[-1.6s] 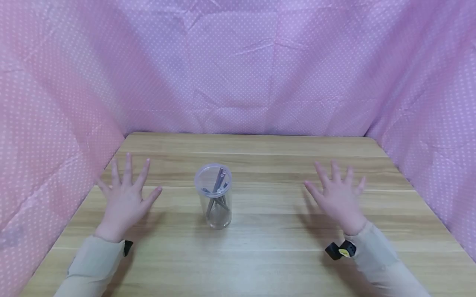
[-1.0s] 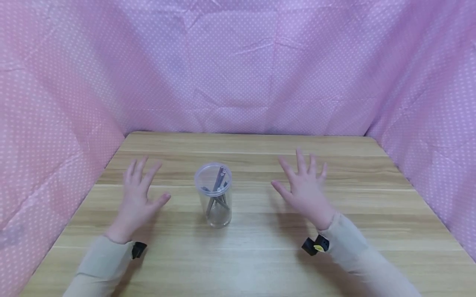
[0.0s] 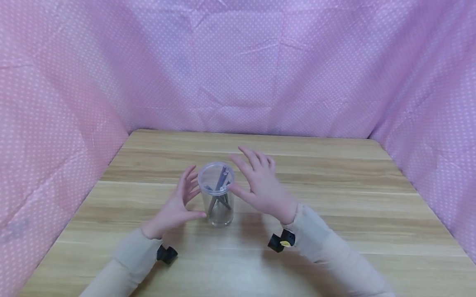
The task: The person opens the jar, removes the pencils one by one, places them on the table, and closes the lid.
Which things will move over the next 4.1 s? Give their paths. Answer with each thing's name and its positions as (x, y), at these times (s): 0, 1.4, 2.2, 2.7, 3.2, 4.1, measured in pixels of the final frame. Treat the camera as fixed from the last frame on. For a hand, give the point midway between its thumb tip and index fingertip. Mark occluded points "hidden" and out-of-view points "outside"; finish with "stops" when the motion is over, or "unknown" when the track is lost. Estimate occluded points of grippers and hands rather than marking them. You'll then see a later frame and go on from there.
left hand: (197, 190) (216, 197) stops
right hand: (225, 170) (212, 184) (214, 185) (215, 184) (208, 185) (210, 186)

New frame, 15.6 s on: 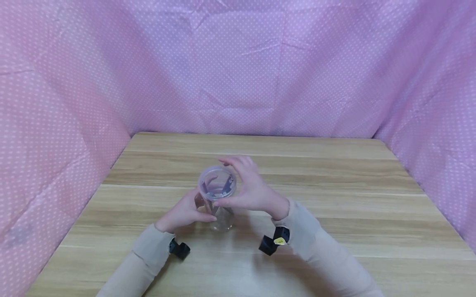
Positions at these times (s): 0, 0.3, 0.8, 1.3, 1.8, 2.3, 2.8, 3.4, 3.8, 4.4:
clear round plastic lid: (217, 182) (217, 182) (217, 182) (218, 182) (218, 183) (219, 183) (219, 182) (218, 182) (215, 180) (246, 180)
right hand: (214, 183) (214, 187) (215, 184) (216, 184) (209, 185) (212, 184) (212, 185) (213, 185) (211, 182) (241, 181)

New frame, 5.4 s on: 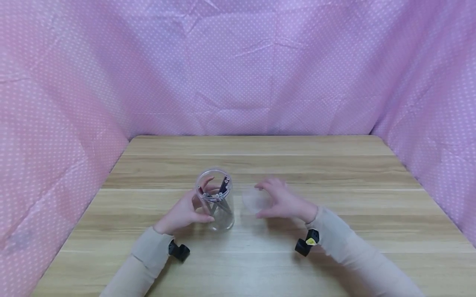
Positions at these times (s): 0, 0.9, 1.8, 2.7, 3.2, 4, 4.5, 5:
clear round plastic lid: (257, 201) (251, 214) stops
right hand: (254, 203) (248, 216) (247, 216) (240, 190) (227, 179) (206, 194) (199, 205) (201, 204)

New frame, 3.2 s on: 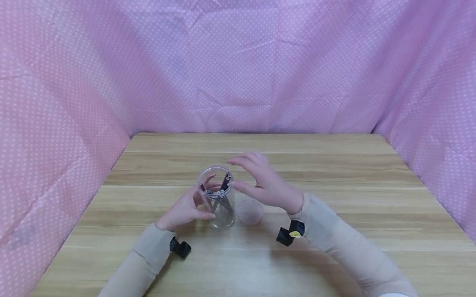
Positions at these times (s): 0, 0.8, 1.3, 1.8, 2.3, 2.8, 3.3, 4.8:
red pencil: hidden hidden hidden hidden hidden (214, 197) (214, 194) (220, 161)
right hand: (226, 174) (205, 189) (198, 200) (200, 199) (204, 188) (203, 188) (203, 187) (222, 138)

